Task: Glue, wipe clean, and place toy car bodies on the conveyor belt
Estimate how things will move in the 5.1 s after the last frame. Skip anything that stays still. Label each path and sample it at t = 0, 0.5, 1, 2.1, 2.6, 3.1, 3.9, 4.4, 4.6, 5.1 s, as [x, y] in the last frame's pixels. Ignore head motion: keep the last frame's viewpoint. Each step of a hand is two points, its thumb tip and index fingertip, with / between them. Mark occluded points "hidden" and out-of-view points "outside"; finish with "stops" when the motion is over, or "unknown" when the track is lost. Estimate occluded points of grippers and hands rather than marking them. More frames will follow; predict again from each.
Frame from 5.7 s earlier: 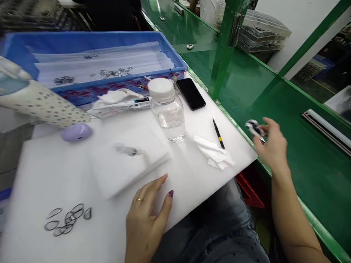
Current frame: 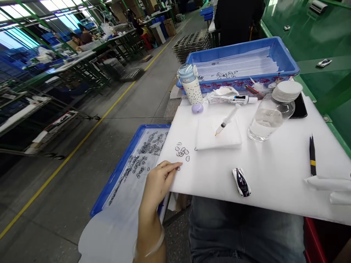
white wiping cloth: [332, 188] [298, 193] [271, 197] [246, 187] [262, 186] [315, 187] [281, 188] [283, 186] [282, 187] [278, 185]
small black trim ring: [179, 168] hidden hidden [238, 183] [241, 184] hidden hidden hidden hidden hidden
left hand: [175, 167]/[182, 165] [176, 167]/[182, 166] [185, 173]/[189, 169] [236, 183]/[236, 179] [240, 184]/[238, 179] [241, 185]/[242, 182] [237, 184]/[238, 176] [236, 184]/[238, 177] [237, 186]/[238, 172] [240, 182]/[239, 171]

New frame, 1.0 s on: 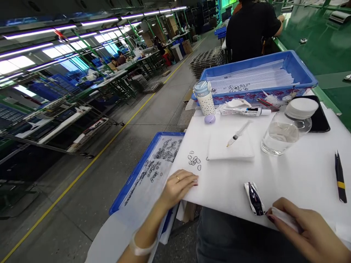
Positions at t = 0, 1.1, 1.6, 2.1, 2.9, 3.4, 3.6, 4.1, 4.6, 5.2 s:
white and black toy car body: [254, 199] [254, 199] [254, 199] [253, 194] [253, 194] [253, 193] [254, 193] [254, 193] [255, 191] [255, 189]
white wiping cloth: [291, 221] [261, 206] [278, 207] [350, 217] [304, 213] [306, 212] [306, 212] [303, 211] [306, 193] [302, 195]
left hand: [198, 182]/[201, 179] [249, 198]/[249, 194] [253, 200]/[251, 194] [255, 202]/[256, 199] [250, 201]/[251, 191] [249, 199]/[251, 192] [250, 202]/[251, 187] [253, 198]/[252, 186] [251, 195]/[252, 185] [248, 193]/[252, 185]
right hand: [267, 214]/[270, 218] [266, 208]/[258, 202] [288, 204]/[279, 198] [327, 195]/[313, 199] [262, 197]/[268, 204] [260, 197]/[267, 202] [262, 199]/[268, 202] [269, 203]/[266, 198] [283, 197]/[280, 188] [265, 205]/[263, 195]

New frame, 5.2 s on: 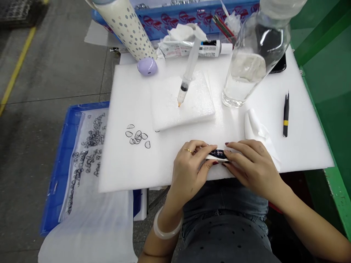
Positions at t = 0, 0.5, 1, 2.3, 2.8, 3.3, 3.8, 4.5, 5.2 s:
white and black toy car body: [219, 155] [315, 171] hidden hidden hidden hidden hidden hidden hidden
white and black toy car body: outside outside outside [343, 56] [252, 155] [198, 169] [192, 168] [199, 172] [197, 161]
glue syringe: [188, 73] [188, 73] [188, 73] [188, 73] [188, 73] [194, 82] [201, 103] [169, 104] [255, 147]
small white foam pad: [183, 101] [183, 101] [183, 101] [183, 101] [183, 101] [183, 101] [171, 117] [176, 114] [160, 115]
left hand: [213, 156]/[216, 147] [180, 163]/[190, 148] [201, 165]/[213, 156] unknown

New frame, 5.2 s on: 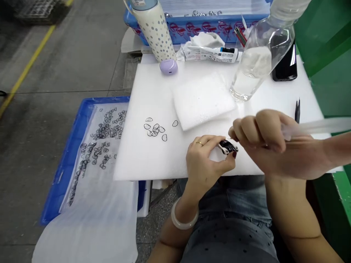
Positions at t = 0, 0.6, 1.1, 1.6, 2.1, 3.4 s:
white and black toy car body: [228, 147] [226, 148] [227, 147] [227, 148] [227, 148] [227, 156]
glue syringe: [293, 130] [282, 134] [291, 142] [290, 136] [283, 136] [225, 75]
left hand: [228, 152]/[227, 141] [228, 151]/[227, 143] [227, 152]/[228, 141] [227, 152]/[227, 142] [228, 152]/[227, 144] [227, 162]/[228, 146]
right hand: [275, 110]/[280, 148] [264, 127]/[271, 150] [253, 131]/[262, 148] [283, 128]/[278, 151] [246, 145]/[272, 150] [236, 41]/[227, 84]

